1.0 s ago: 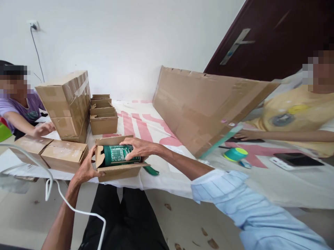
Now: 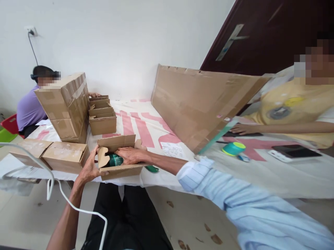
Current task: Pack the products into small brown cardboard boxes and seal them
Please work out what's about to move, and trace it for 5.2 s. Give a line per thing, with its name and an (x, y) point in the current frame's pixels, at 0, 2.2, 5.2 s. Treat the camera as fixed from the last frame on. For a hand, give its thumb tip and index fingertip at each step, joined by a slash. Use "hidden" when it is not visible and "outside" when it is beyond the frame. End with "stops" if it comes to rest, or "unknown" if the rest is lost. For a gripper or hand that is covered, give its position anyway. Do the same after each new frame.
open small brown cardboard box: (120, 160) (120, 165) (127, 140)
green product can: hidden (106, 120) (117, 103)
left hand: (109, 173)/(99, 143) (113, 137)/(96, 114) (104, 136)/(101, 137)

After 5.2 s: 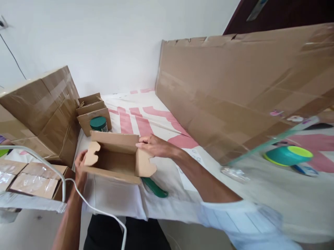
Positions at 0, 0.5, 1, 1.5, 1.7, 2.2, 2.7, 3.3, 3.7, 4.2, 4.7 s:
open small brown cardboard box: (117, 160) (95, 143) (96, 142) (91, 134) (93, 130) (94, 130) (93, 129) (92, 128) (92, 129) (94, 122) (91, 126)
green utility knife: (154, 187) (154, 187) (154, 187) (154, 187) (154, 187) (154, 187) (144, 178) (149, 182) (149, 182) (149, 182) (144, 177)
left hand: (89, 152)/(89, 150) (108, 167)/(108, 166) (108, 152)/(108, 160) (104, 142)/(104, 148) (104, 136)/(105, 142) (105, 135)/(106, 138) (103, 133)/(103, 139) (103, 136)/(103, 142) (104, 136)/(104, 141) (106, 129)/(105, 132) (107, 142)/(105, 136)
right hand: (131, 148)/(146, 148) (111, 121)/(116, 125) (115, 122)/(113, 120) (105, 119)/(102, 123) (107, 118)/(105, 121) (131, 149)/(128, 143) (146, 182)/(142, 171) (125, 142)/(122, 137) (106, 112)/(102, 117) (115, 131)/(114, 128) (147, 183)/(146, 178)

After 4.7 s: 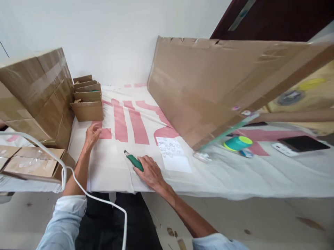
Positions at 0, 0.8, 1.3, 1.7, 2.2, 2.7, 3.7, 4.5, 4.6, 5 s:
green utility knife: (134, 161) (136, 159) (135, 155) (137, 158) (140, 161) (147, 168) (141, 157) stops
taped small brown cardboard box: (39, 165) (39, 175) (74, 169) (95, 175) (99, 175) (104, 180) (91, 193) (95, 192) stops
left hand: (102, 130)/(100, 124) (52, 181)/(60, 150) (89, 176)/(93, 149) (77, 180)/(69, 144) (86, 192)/(78, 156) (93, 197)/(78, 162) (109, 202)/(91, 163) (113, 202)/(95, 163) stops
right hand: (136, 166)/(136, 162) (139, 163)/(138, 160) (139, 161)/(138, 158) (139, 163)/(139, 158) (139, 165)/(138, 159) (143, 167)/(140, 162) (101, 174)/(96, 171) (96, 172)/(97, 173) (96, 172)/(97, 173) (95, 170)/(97, 175)

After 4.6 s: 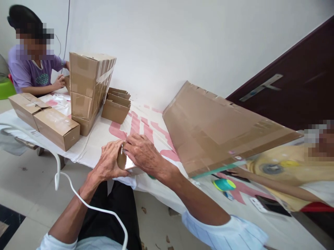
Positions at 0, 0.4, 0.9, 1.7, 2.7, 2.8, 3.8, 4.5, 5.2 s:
green utility knife: (148, 160) (148, 160) (148, 160) (148, 160) (148, 160) (148, 160) (148, 160) (149, 167) (160, 156)
taped small brown cardboard box: (127, 159) (127, 158) (127, 154) (117, 149) (116, 149) (116, 149) (118, 152) (123, 159) (122, 159)
small white sticker: (123, 149) (123, 147) (175, 145) (185, 174) (180, 167) (178, 167) hidden hidden hidden
left hand: (129, 175)/(128, 142) (129, 174)/(128, 142) (115, 165)/(112, 139) (112, 160)/(102, 135) (110, 159)/(101, 135) (110, 159)/(101, 135) (109, 160)/(100, 137) (108, 167)/(102, 145) (108, 165)/(103, 145)
right hand: (126, 149)/(124, 150) (126, 147)/(125, 152) (174, 144)/(174, 147) (183, 174)/(182, 174) (180, 169)/(178, 170) (178, 169)/(176, 169) (176, 170)/(173, 172) (149, 168)/(150, 168) (164, 157)/(159, 160)

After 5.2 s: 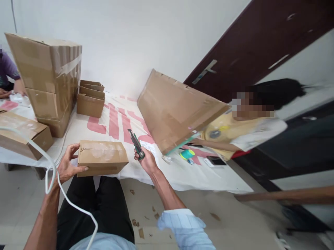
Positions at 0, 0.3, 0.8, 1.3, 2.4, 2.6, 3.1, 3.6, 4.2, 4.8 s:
green utility knife: (137, 145) (135, 145) (133, 148) (121, 162) (113, 160) (113, 161) (119, 166) (118, 163) (122, 167) (121, 165)
taped small brown cardboard box: (102, 157) (99, 154) (98, 151) stops
small white sticker: hidden hidden hidden hidden (128, 169) (126, 170) (126, 174) (141, 163) (153, 152) (152, 153)
left hand: (88, 167)/(79, 147) (87, 163)/(76, 144) (87, 159)/(79, 139) (131, 168)/(129, 164) (129, 169)/(121, 169) (128, 168)/(122, 173) (130, 177)/(123, 179) (131, 174)/(123, 176) (135, 177)/(127, 179) (133, 174)/(126, 176)
right hand: (140, 146)/(136, 150) (139, 147)/(134, 149) (134, 154)/(140, 144) (124, 170)/(130, 157) (132, 171)/(126, 166) (131, 171)/(125, 167) (127, 177)/(126, 180) (142, 163)/(141, 167) (153, 152)/(152, 154) (152, 153)/(152, 152)

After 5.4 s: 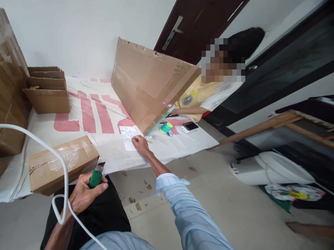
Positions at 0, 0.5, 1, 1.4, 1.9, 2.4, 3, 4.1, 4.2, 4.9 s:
green utility knife: (97, 176) (87, 183) (88, 187) (90, 185) (84, 183) (83, 185) (92, 166) (83, 165) (83, 165) (61, 175)
taped small brown cardboard box: (63, 165) (63, 165) (63, 165) (63, 165) (63, 165) (63, 165) (67, 171) (71, 175) stops
left hand: (109, 184)/(106, 185) (93, 186)/(98, 185) (94, 191)/(98, 189) (96, 190)/(101, 188) (87, 187)/(95, 182) (86, 194)/(95, 173) (48, 195)/(32, 173) (48, 208)/(35, 183) (49, 208)/(36, 183) (51, 205)/(41, 179)
right hand: (133, 140)/(131, 141) (135, 138)/(131, 138) (132, 140)/(130, 140) (132, 141)/(131, 141) (137, 141)/(134, 141) (90, 201)/(87, 182) (95, 175)/(93, 167) (87, 168)/(88, 164) (87, 168)/(88, 165) (67, 177)/(68, 175)

